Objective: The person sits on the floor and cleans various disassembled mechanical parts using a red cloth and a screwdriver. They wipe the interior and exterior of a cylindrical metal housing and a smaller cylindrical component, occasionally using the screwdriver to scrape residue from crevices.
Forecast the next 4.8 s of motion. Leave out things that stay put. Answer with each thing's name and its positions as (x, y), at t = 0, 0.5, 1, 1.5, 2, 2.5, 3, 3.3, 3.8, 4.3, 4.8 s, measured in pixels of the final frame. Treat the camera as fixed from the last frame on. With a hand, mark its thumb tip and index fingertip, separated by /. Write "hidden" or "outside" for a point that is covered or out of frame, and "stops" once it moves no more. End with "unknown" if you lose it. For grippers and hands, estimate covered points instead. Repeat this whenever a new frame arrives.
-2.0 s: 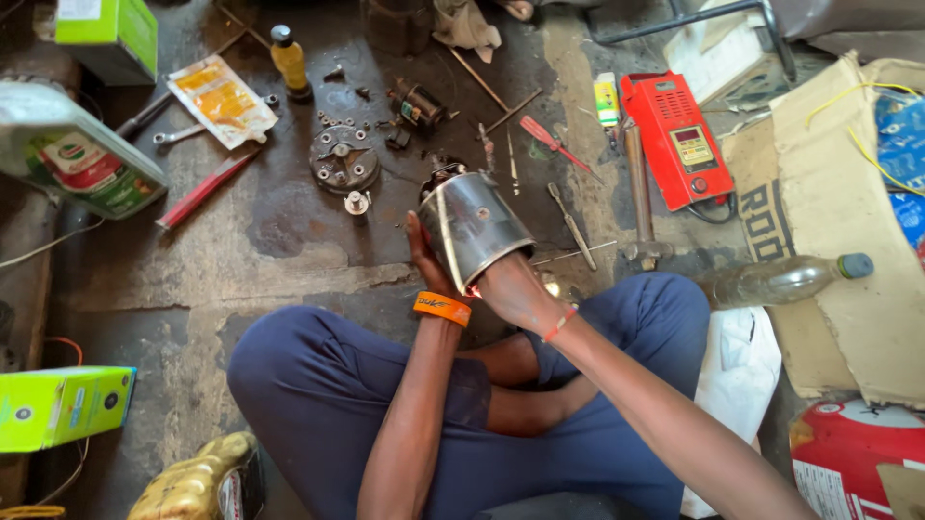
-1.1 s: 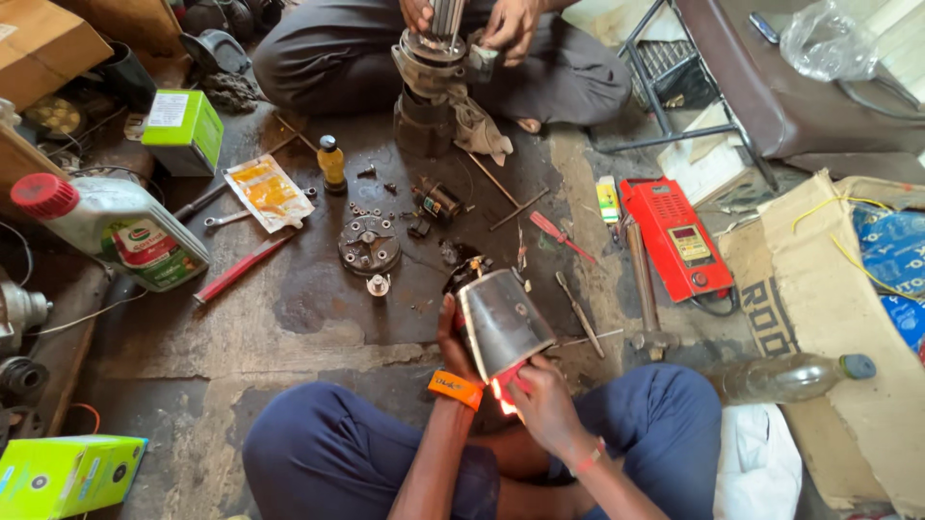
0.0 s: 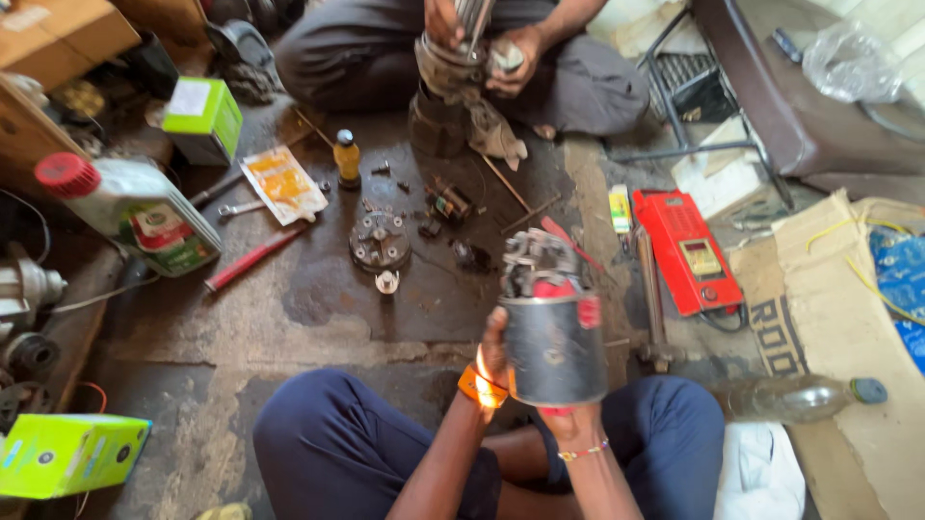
cylindrical metal motor housing: (554, 341) (517, 303) (519, 303) (518, 308) (521, 308) (514, 310) (489, 298) (494, 294) (502, 298) (507, 308) (498, 306)
red cloth: (555, 410) (502, 381) (483, 325) (466, 274) (490, 324) (518, 380) (549, 446) (553, 383) (492, 372) (495, 374) outside
left hand: (509, 305)/(550, 291) (457, 293)/(496, 277) (465, 292)/(506, 281) (460, 295)/(498, 277) (459, 291)/(497, 273) (456, 290)/(494, 276) (431, 296)/(475, 271) (435, 289)/(477, 266) (442, 293)/(483, 277) (453, 292)/(494, 281) (436, 298)/(483, 276)
right hand: (587, 324)/(550, 304) (511, 354)/(501, 349) (516, 350)/(507, 338) (500, 338)/(496, 315) (503, 338)/(503, 313) (509, 347)/(502, 340) (574, 456)/(560, 431) (556, 407)/(552, 398) (485, 320)/(486, 297) (493, 314)/(494, 296) (597, 519)/(587, 482)

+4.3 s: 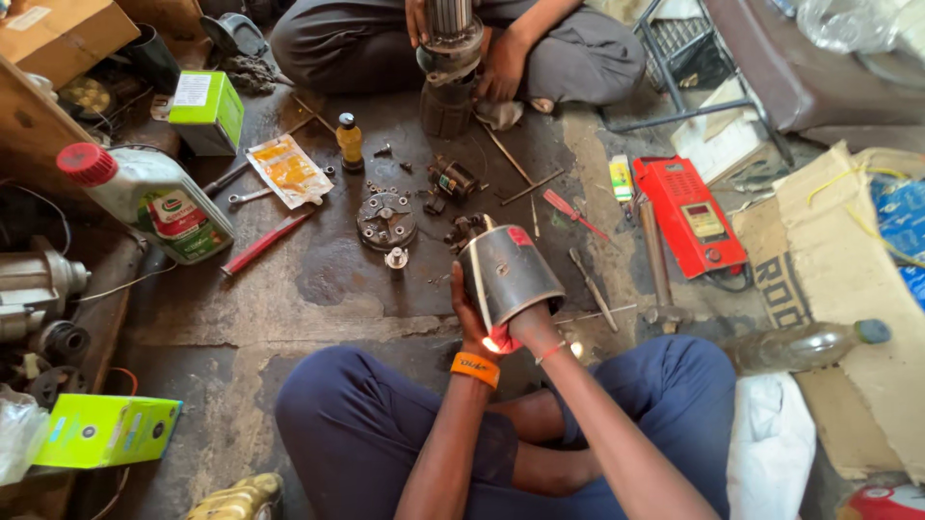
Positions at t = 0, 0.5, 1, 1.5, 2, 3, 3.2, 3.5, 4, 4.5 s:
cylindrical metal motor housing: (509, 274) (500, 272) (496, 270) (510, 274) (510, 269) (533, 288) (546, 283) (540, 289) (520, 288) (522, 296)
red cloth: (502, 339) (583, 475) (624, 405) (534, 354) (536, 349) (545, 378) (592, 335) (564, 317) (536, 323) (545, 336)
left hand: (456, 262)/(494, 249) (439, 268)/(483, 244) (430, 268)/(515, 234) (449, 273)/(485, 252) (452, 267)/(492, 250) (491, 263)/(515, 255) (528, 255)/(528, 260) (558, 261)/(508, 273) (540, 264)/(480, 281) (548, 283)/(486, 277)
right hand: (495, 282)/(496, 265) (607, 465)/(596, 432) (648, 381)/(626, 354) (532, 362)/(527, 339) (551, 368)/(550, 355) (550, 375)/(550, 347) (602, 319)/(601, 299) (562, 300)/(556, 282) (540, 313)/(540, 316) (547, 315)/(543, 322)

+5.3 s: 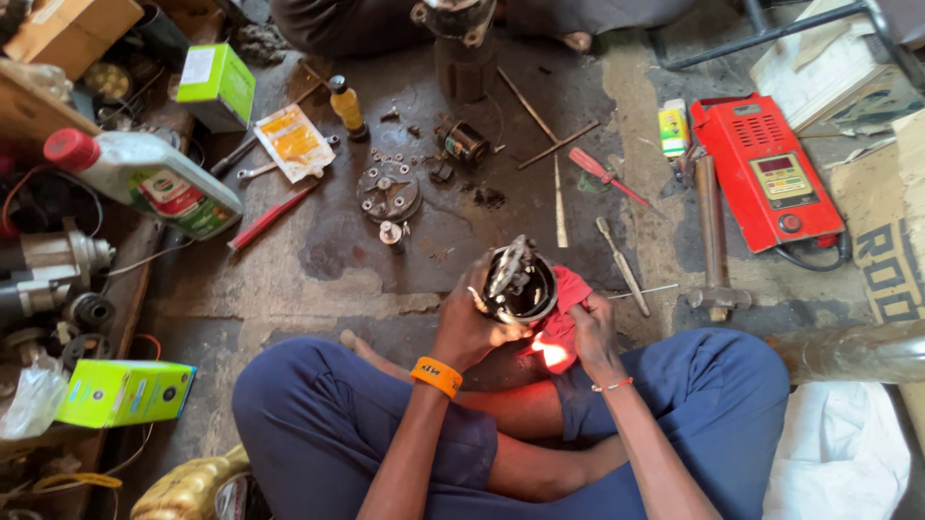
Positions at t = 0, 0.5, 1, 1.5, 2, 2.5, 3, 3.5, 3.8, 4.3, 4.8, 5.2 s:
cylindrical metal motor housing: (517, 289) (524, 298) (519, 310) (520, 314) (524, 315) (521, 315) (521, 319) (516, 311) (516, 311) (516, 311) (516, 311) (519, 329)
red cloth: (559, 321) (607, 281) (554, 330) (551, 243) (564, 289) (561, 305) (565, 319) (592, 336) (575, 353) (485, 370) (482, 381) (571, 375)
left hand: (537, 329)/(495, 250) (511, 347)/(484, 252) (516, 305)/(508, 279) (518, 308)/(511, 286) (515, 309)/(511, 287) (514, 311)/(515, 287) (522, 309)/(515, 283) (468, 298)/(465, 278) (443, 316)/(450, 312) (455, 333)/(447, 314) (465, 323)/(464, 324) (519, 375)/(473, 288)
right hand: (568, 300)/(565, 314) (609, 286)/(598, 256) (576, 353)/(549, 321) (596, 313)/(571, 299) (591, 324)/(573, 311) (584, 327)/(563, 306) (580, 330)/(563, 310) (661, 309)/(649, 301) (599, 358)/(589, 346) (502, 348)/(483, 338) (489, 356)/(477, 348) (596, 350)/(577, 347)

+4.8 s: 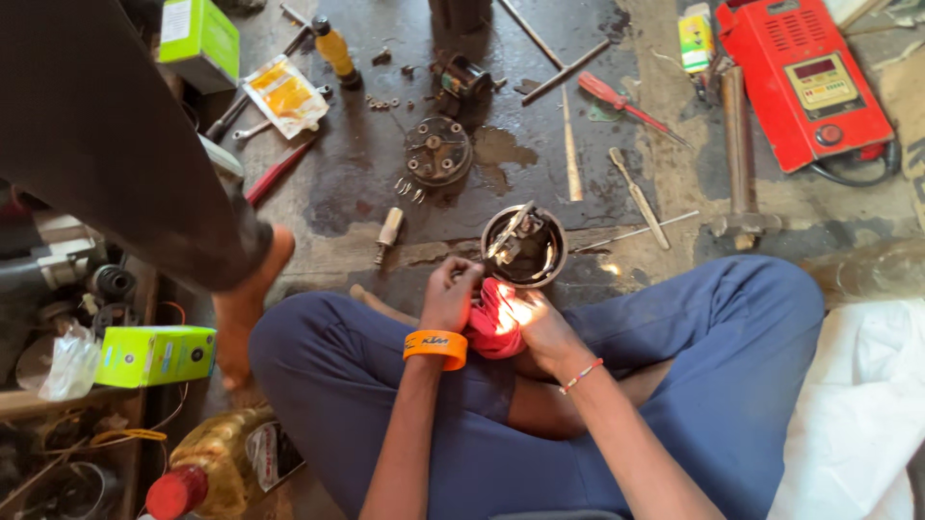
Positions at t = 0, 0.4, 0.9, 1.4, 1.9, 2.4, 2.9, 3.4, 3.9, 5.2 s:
cylindrical metal motor housing: (523, 248) (527, 269) (557, 255) (611, 126) (588, 128) (577, 146) stops
red cloth: (494, 321) (582, 312) (569, 313) (612, 192) (698, 178) (637, 243) (577, 279) (563, 272) (576, 271) (574, 270)
small metal washer: hidden hidden hidden hidden (557, 216) (539, 233) (521, 251) (526, 247) (538, 240) (535, 236)
left hand: (476, 266)/(476, 267) (530, 313)/(480, 230) (577, 298)/(538, 215) (607, 162)/(590, 72) (565, 169)/(547, 102) (516, 240)/(520, 216) (526, 245)/(525, 242) (529, 250)/(527, 242) (540, 248)/(545, 251) (535, 244)/(543, 235)
right hand: (500, 296)/(488, 290) (608, 286)/(588, 283) (596, 244)/(587, 269) (660, 117)/(662, 152) (721, 138)/(704, 131) (667, 210)/(640, 203) (549, 260)/(539, 253) (542, 252)/(529, 251) (553, 249)/(540, 254) (554, 261)/(537, 252)

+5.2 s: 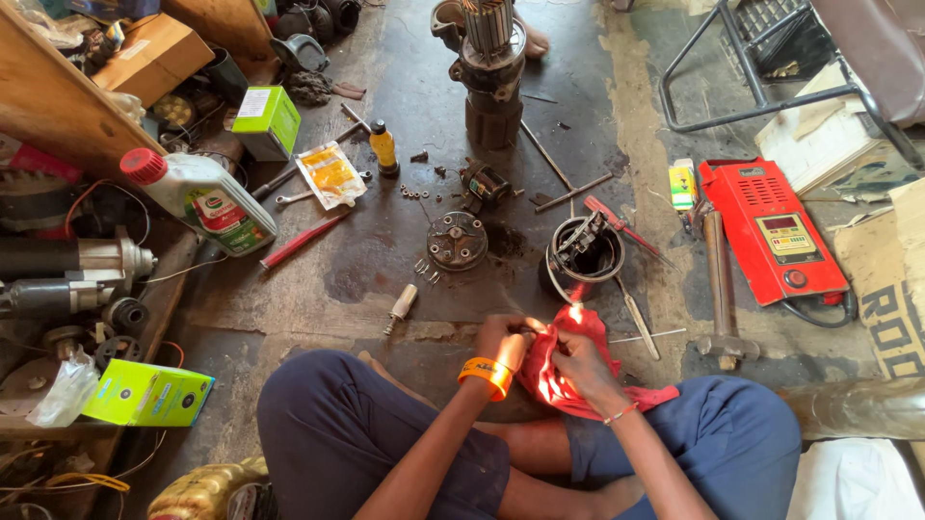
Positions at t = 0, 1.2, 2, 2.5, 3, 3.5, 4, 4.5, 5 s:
red cloth: (567, 364) (567, 343) (604, 337) (563, 359) (566, 356) (583, 343) (622, 329) (587, 350) (537, 359)
round metal end cap: (457, 240) (457, 240) (457, 240) (457, 240) (457, 240) (461, 230) (474, 244) (481, 338) (491, 346)
small metal washer: (535, 326) (520, 303) (532, 313) (539, 319) (541, 333) (542, 347) (542, 347) hidden hidden
left hand: (533, 334)/(541, 328) (521, 301)/(531, 306) (525, 336)/(525, 334) (545, 320)/(542, 322) (529, 314)/(522, 303) (489, 251)/(451, 195) (425, 209)/(467, 210) (476, 284)/(516, 294) (510, 289)/(542, 305)
right hand: (548, 353)/(534, 343) (579, 322)/(572, 311) (646, 303)/(630, 293) (555, 337)/(546, 323) (572, 325)/(557, 327) (606, 310)/(592, 307) (676, 304)/(652, 286) (553, 336)/(549, 316) (541, 407)/(547, 373)

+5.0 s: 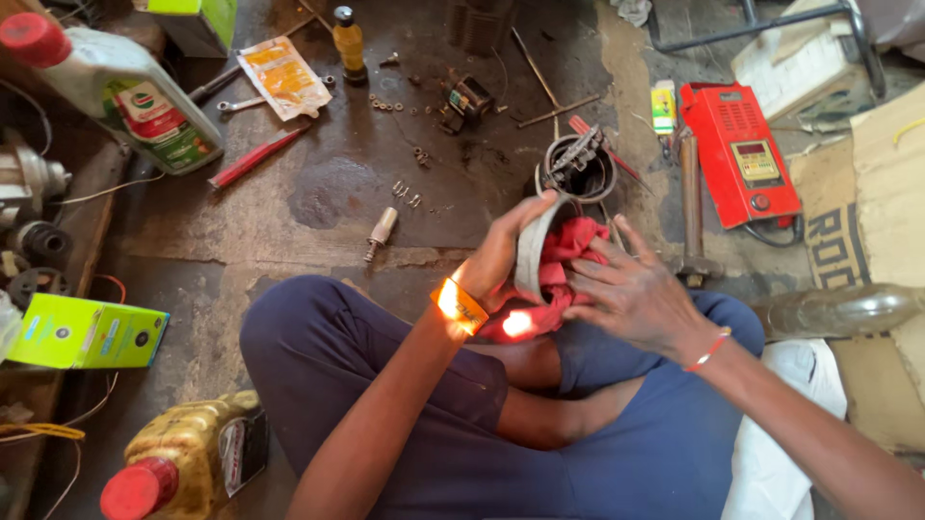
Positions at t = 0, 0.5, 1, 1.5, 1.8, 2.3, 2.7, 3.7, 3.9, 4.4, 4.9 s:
red cloth: (561, 267) (545, 277) (551, 321) (565, 298) (544, 328) (551, 329) (571, 271) (545, 293) (513, 353) (528, 343) (582, 232)
round metal end cap: (538, 248) (532, 240) (562, 235) (550, 248) (567, 237) (569, 243) (551, 255) (544, 241) (566, 241) (560, 257) (551, 222)
left hand: (539, 194)/(571, 212) (533, 195)/(555, 209) (564, 215)/(580, 201) (569, 225)/(561, 212) (569, 232)/(583, 204) (577, 231)/(589, 208) (551, 209)/(565, 230) (544, 200)/(556, 214) (567, 216)/(580, 217) (565, 224)/(574, 237) (550, 184)/(563, 205)
right hand: (564, 314)/(569, 281) (545, 314)/(545, 280) (563, 299)/(549, 288) (559, 304)/(549, 298) (576, 290)/(561, 278) (569, 318)/(564, 300) (579, 312)/(569, 291) (556, 295)/(544, 280) (556, 309)/(542, 288) (545, 325)/(532, 304) (568, 265)/(561, 256)

